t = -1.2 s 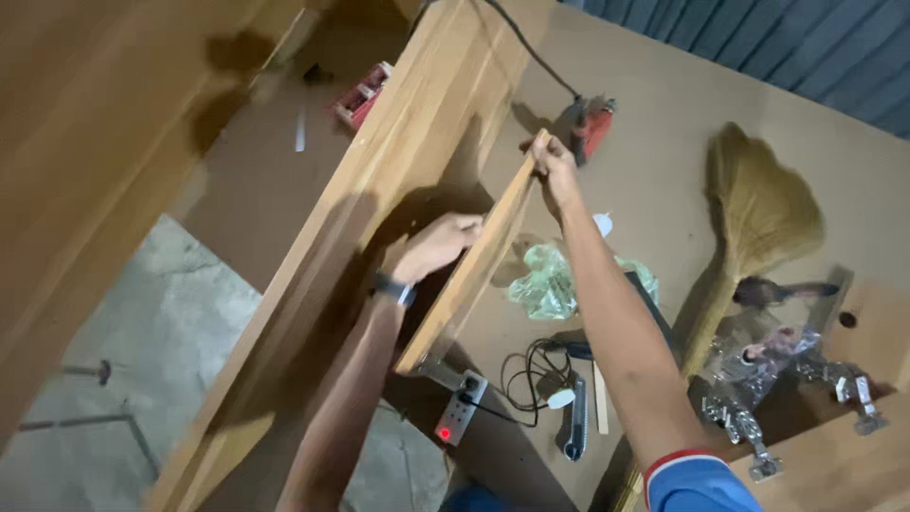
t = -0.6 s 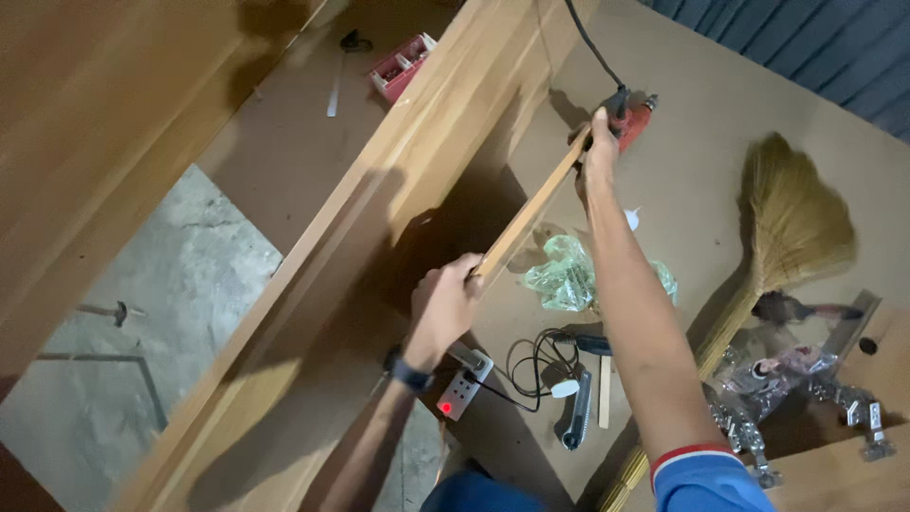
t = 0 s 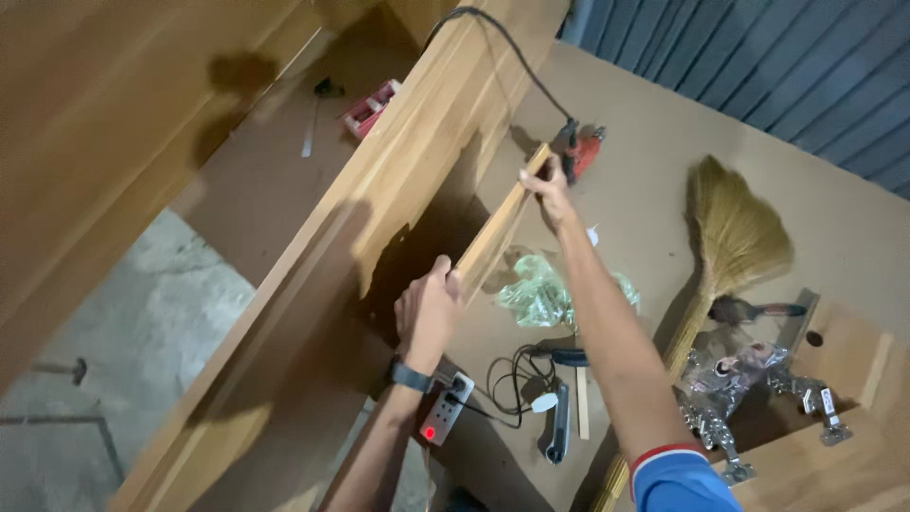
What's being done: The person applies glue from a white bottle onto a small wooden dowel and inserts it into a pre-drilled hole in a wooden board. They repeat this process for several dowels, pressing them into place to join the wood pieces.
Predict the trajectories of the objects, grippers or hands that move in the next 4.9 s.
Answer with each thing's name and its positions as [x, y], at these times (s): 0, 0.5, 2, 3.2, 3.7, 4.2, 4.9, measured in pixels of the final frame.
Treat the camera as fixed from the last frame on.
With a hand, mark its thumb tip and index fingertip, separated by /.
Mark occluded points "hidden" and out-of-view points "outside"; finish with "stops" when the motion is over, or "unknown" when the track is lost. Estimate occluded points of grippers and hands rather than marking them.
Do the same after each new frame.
wooden board panel: [476, 259] [475, 259] [481, 270] [479, 269] [477, 268] [480, 268] [499, 287]
left hand: [454, 278]/[452, 277] [453, 269]/[451, 266] [474, 305]/[467, 270] [459, 300]/[468, 263] [465, 305]/[463, 267] [460, 305]/[468, 266] [540, 247]/[536, 218]
right hand: [518, 173]/[534, 156] [530, 148]/[532, 156] [551, 159]/[544, 160] [562, 164]/[563, 150] [551, 157]/[542, 149] [543, 158]/[537, 148] [572, 172]/[560, 171]

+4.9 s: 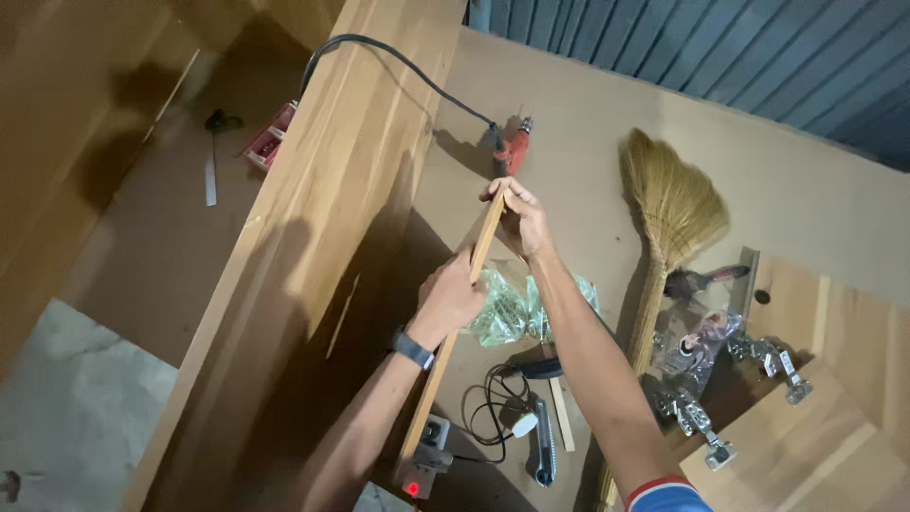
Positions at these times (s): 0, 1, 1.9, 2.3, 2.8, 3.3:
wooden board panel: [451, 330] [441, 333] [453, 298] [457, 332] [455, 346] [465, 342]
white glue bottle: [538, 244] [538, 244] [535, 244] [530, 240] [510, 294] [494, 303]
left hand: [485, 281]/[475, 247] [512, 192]/[511, 186] [472, 178]/[487, 180] [482, 184]/[492, 190] [488, 187]/[498, 190] [490, 185]/[496, 184]
right hand: [503, 189]/[491, 189] [581, 352]/[595, 339] [522, 255]/[548, 246] [519, 250]/[548, 239] [533, 313]/[537, 296] [525, 306]/[522, 305]

